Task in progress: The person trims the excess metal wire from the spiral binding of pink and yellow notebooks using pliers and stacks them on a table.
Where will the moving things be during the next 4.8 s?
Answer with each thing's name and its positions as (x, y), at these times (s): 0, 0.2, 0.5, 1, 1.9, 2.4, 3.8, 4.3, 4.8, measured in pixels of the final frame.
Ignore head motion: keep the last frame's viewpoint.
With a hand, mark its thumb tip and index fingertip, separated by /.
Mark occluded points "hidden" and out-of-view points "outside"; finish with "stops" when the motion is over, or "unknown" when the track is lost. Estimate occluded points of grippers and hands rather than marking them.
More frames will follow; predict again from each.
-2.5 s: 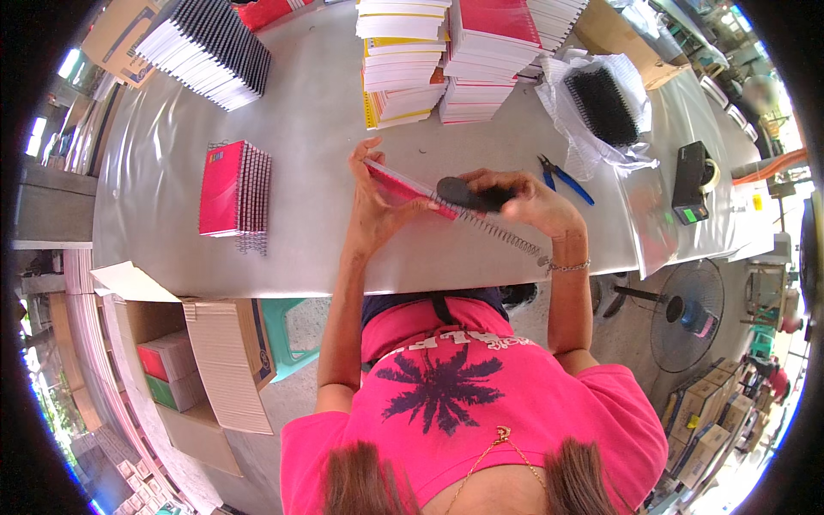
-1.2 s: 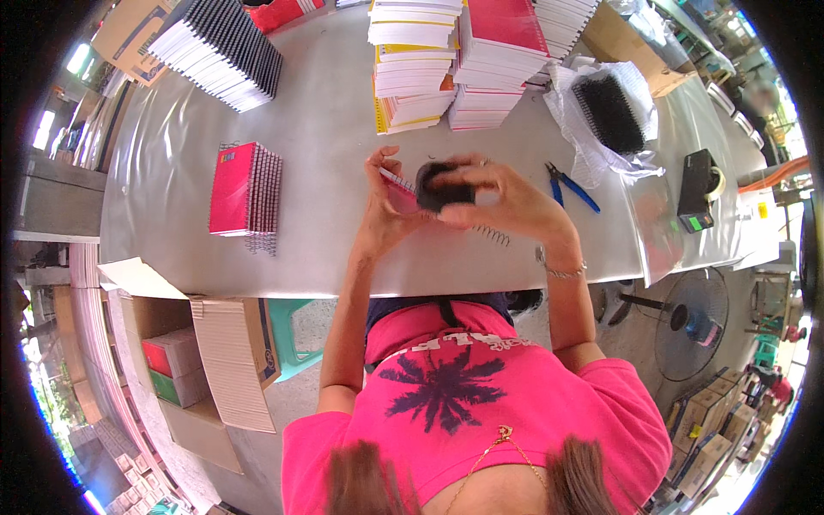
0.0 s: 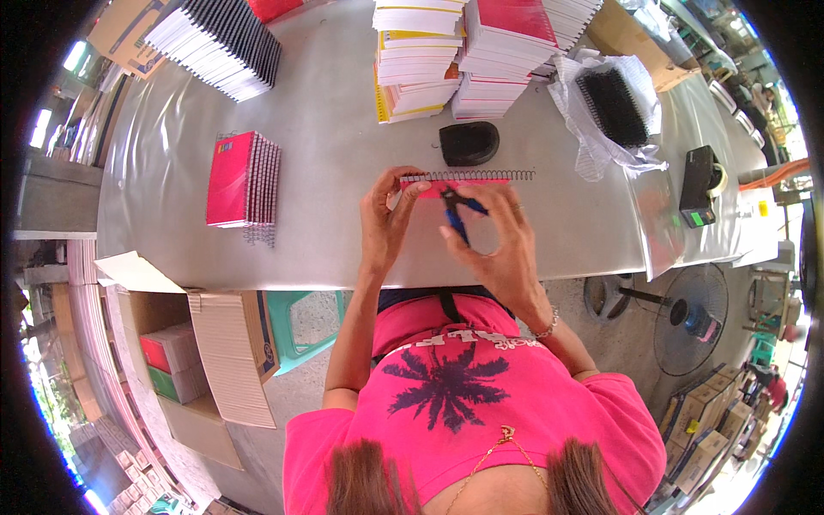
pink notebook: (451, 187) (454, 183) (461, 180) (459, 174) (340, 152) (225, 163) (226, 177) stops
blue-handled pliers: (458, 210) (438, 210) (431, 215) (427, 217) (520, 185) (574, 179) stops
black spiral wire coil: (467, 175) (468, 174) (467, 167) (458, 160) (318, 135) (239, 164) (246, 171) stops
left hand: (422, 187)/(417, 175) (419, 187)/(420, 173) (415, 189)/(421, 172) (414, 189)/(420, 173) (304, 175)/(296, 161) (193, 186)/(186, 189) (207, 203)/(203, 198) (257, 178)/(255, 169) (369, 143)/(371, 133)
right hand: (453, 231)/(468, 188) (434, 234)/(444, 194) (431, 233)/(438, 197) (430, 230)/(436, 198) (511, 190)/(515, 169) (565, 179)/(577, 164) (579, 56)/(569, 54) (534, 29)/(534, 15) (537, 29)/(527, 16)

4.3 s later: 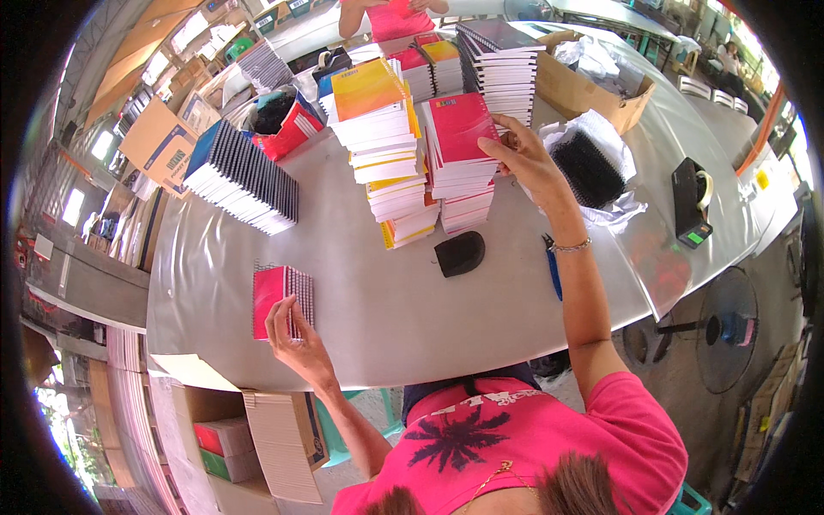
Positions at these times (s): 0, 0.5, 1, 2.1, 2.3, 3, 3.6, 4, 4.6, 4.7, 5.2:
pink notebook: (462, 126) (463, 127) (468, 126) (455, 298) (454, 300) (424, 313) (417, 312) stops
black spiral wire coil: hidden hidden hidden hidden hidden hidden (522, 232) (493, 283) (487, 291) (489, 291) (490, 281)
left hand: (295, 305)/(292, 298) (375, 272)/(374, 264) (395, 276)/(395, 269) (469, 308)/(466, 273) (492, 310)/(473, 285) (468, 306)/(447, 301) (462, 300)/(442, 298) (462, 302)/(442, 299) (456, 302)/(438, 294) (455, 302)/(438, 293) (448, 303)/(437, 292)
right hand: (481, 141)/(482, 121) (483, 139)/(478, 124) (494, 139)/(492, 104) (482, 305)/(479, 283) (529, 256)/(520, 242) (556, 170)/(553, 160) (516, 238)/(507, 226) (476, 296)/(469, 282) (469, 301)/(461, 286) (467, 301)/(462, 285) (461, 296)/(461, 283)

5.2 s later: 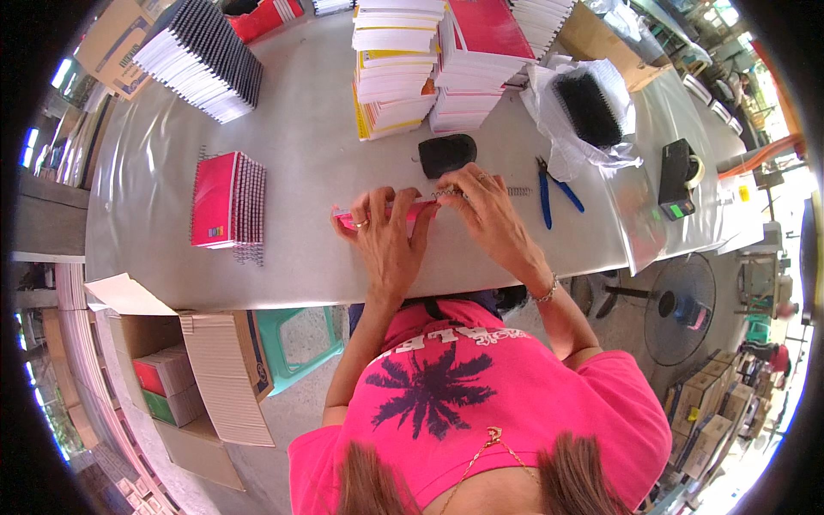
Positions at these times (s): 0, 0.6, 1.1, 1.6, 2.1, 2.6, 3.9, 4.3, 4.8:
pink notebook: (389, 214) (388, 217) (394, 209) (386, 211) (387, 213) (385, 212) (365, 214) (364, 214) (377, 217)
black rounded pad: (447, 154) (447, 154) (447, 154) (447, 154) (447, 154) (447, 154) (416, 215) (410, 221) (402, 188)
black spiral wire coil: (482, 192) (479, 201) (472, 193) (476, 197) (475, 200) (472, 210) (441, 239) (426, 230) (408, 225)
left hand: (427, 210)/(416, 196) (422, 213)/(416, 196) (408, 214)/(393, 187) (407, 213)/(375, 198) (408, 214)/(376, 200) (409, 213)/(376, 198) (397, 221)/(331, 174) (397, 224)/(333, 173) (407, 232)/(345, 170)
right hand: (445, 203)/(447, 189) (435, 211)/(436, 196) (431, 207)/(433, 195) (429, 208)/(426, 190) (427, 210)/(427, 193) (424, 214)/(427, 195) (431, 238)/(409, 214) (436, 225)/(410, 212) (412, 217)/(396, 197)

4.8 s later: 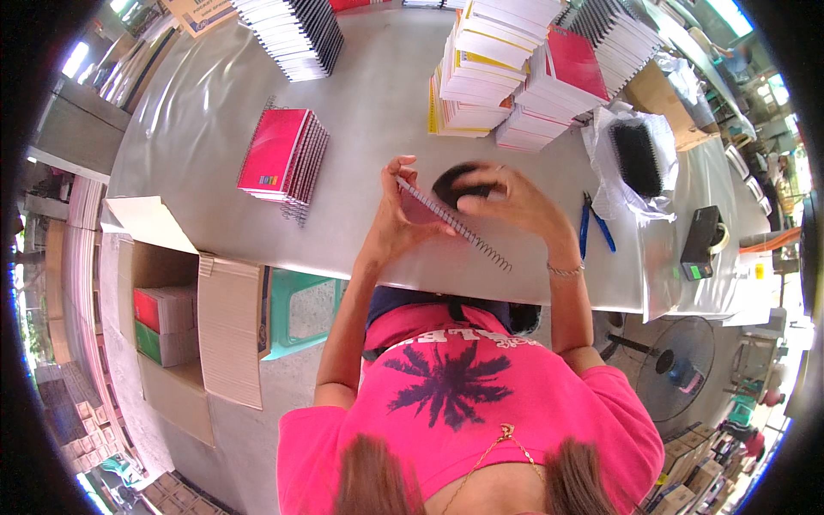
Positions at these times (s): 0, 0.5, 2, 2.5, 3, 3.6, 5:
pink notebook: (426, 210) (424, 212) (468, 209) (470, 208) (472, 206) (471, 201) (265, 161)
black rounded pad: (461, 187) (450, 202) (501, 173) stops
blue-handled pliers: (591, 220) (591, 220) (479, 230) (474, 230) (454, 232) (451, 231) (569, 200)
black spiral wire coil: (455, 224) (451, 224) (482, 193) (480, 190) (474, 187) (469, 185) (291, 153)
left hand: (451, 231)/(406, 158) (454, 235)/(412, 164) (432, 208)/(431, 196) (440, 208)/(439, 196) (436, 208)/(438, 193) (429, 209)/(436, 192) (271, 115)/(296, 110)
right hand: (465, 216)/(452, 195) (460, 224)/(441, 205) (468, 245)/(487, 205) (462, 244)/(479, 206) (451, 255)/(466, 214) (448, 254)/(461, 213) (562, 207)/(574, 189)

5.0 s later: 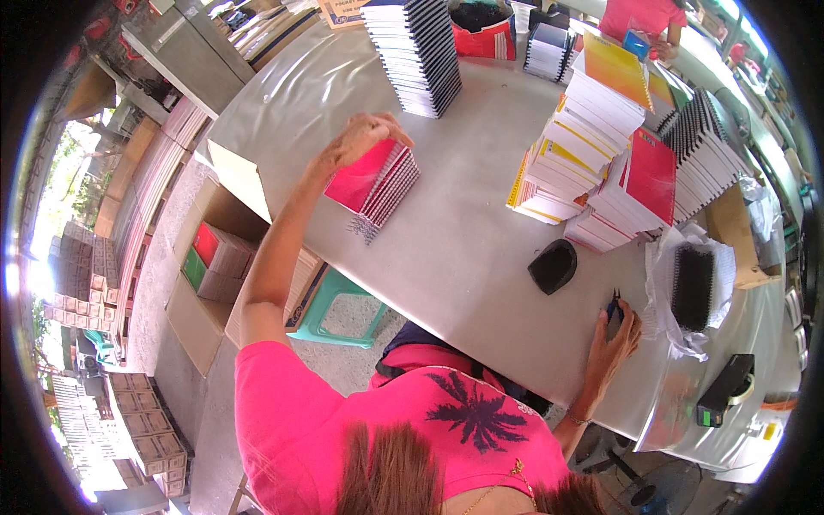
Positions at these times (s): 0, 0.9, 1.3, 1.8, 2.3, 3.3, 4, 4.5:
pink notebook: (360, 174) (375, 165) (367, 165) stops
pink notebook: (650, 174) (650, 174) (650, 174) (655, 177) (671, 207) (486, 275) (492, 278) (494, 275)
left hand: (379, 136)/(403, 139) (379, 149)/(380, 126) (424, 186)/(432, 149) (505, 270)/(525, 243) (557, 279)/(588, 255) (485, 278)/(498, 276) (515, 306)/(503, 275) (518, 298)/(503, 273)
right hand: (605, 315)/(623, 301) (604, 316)/(621, 303) (672, 261)/(664, 250) (660, 199)/(658, 199) (665, 249)/(680, 236) (682, 266)/(696, 258) (705, 267)/(707, 260) (705, 272)/(706, 260)

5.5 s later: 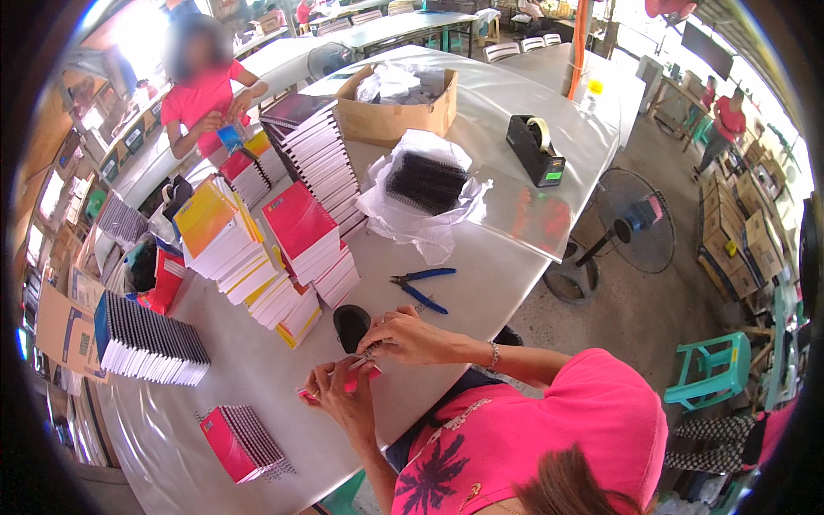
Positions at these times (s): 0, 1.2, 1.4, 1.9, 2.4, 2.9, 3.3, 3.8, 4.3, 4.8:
black spiral wire coil: (393, 341) (398, 336) (398, 336) (390, 334) (384, 336) (388, 334) (391, 340) (394, 345) (396, 346) (406, 355)
left hand: (370, 365)/(354, 361) (365, 368)/(355, 361) (362, 367)/(352, 359) (355, 367)/(344, 360) (357, 370)/(346, 360) (361, 365)/(345, 351) (361, 368)/(344, 353) (362, 370)/(342, 356) (366, 379)/(319, 382) (366, 378)/(310, 377)
right hand: (378, 357)/(364, 353) (376, 360)/(374, 355) (373, 358)/(373, 356) (360, 356)/(359, 356) (356, 361)/(355, 357) (364, 361)/(357, 351) (366, 362)/(350, 347) (365, 366)/(357, 353) (369, 353)/(355, 335) (371, 347)/(357, 326)

